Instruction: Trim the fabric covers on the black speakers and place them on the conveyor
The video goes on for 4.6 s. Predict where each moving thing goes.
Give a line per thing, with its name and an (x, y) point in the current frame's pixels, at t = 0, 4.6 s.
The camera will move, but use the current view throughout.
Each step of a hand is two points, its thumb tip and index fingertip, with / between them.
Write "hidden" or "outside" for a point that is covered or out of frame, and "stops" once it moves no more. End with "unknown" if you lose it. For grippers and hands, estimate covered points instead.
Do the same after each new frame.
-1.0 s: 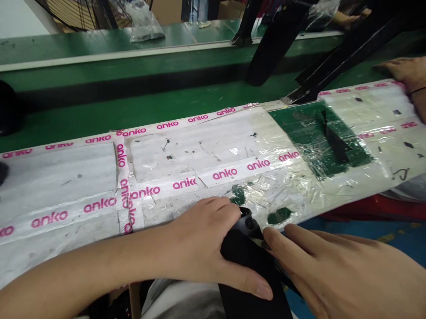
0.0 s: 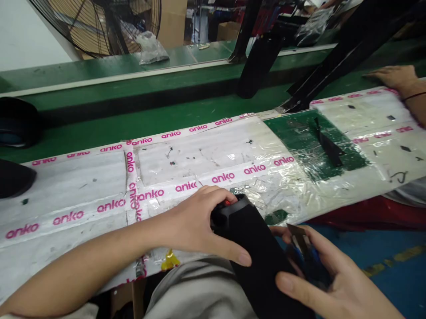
black fabric-covered speaker: (261, 261) (200, 233)
blue utility knife: (309, 259) (279, 222)
left hand: (260, 272)/(235, 213) (191, 243)/(184, 190)
right hand: (269, 261)/(267, 232) (282, 184)/(266, 201)

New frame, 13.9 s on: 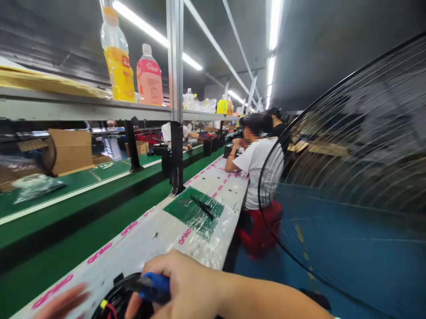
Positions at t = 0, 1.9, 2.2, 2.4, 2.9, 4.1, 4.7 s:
black fabric-covered speaker: (123, 303) outside outside outside outside outside outside
blue utility knife: (150, 287) hidden hidden hidden outside outside outside

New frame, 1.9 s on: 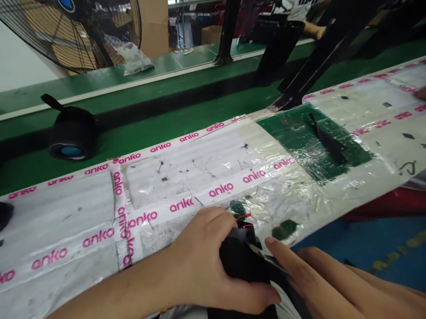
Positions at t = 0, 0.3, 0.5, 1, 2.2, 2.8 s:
black fabric-covered speaker: (245, 270) (244, 270) (243, 270) (238, 273) (192, 283) (216, 289)
blue utility knife: hidden hidden hidden (281, 269) (251, 261) (276, 275)
left hand: (282, 309)/(232, 252) (282, 303)/(234, 254) (273, 287)/(235, 254) (272, 302)/(236, 247) (187, 291)/(215, 215) (229, 307)/(212, 233)

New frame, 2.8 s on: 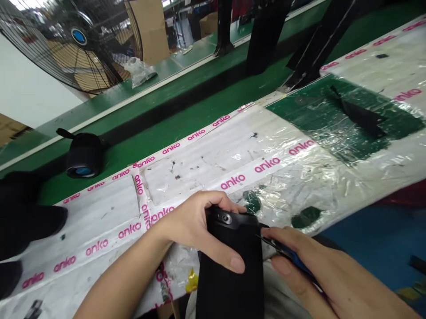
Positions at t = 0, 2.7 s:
black fabric-covered speaker: (230, 270) (228, 262)
blue utility knife: (292, 260) (301, 253)
left hand: (243, 285)/(225, 223) (216, 269)/(222, 209)
right hand: (275, 255)/(259, 233) (293, 246)/(272, 235)

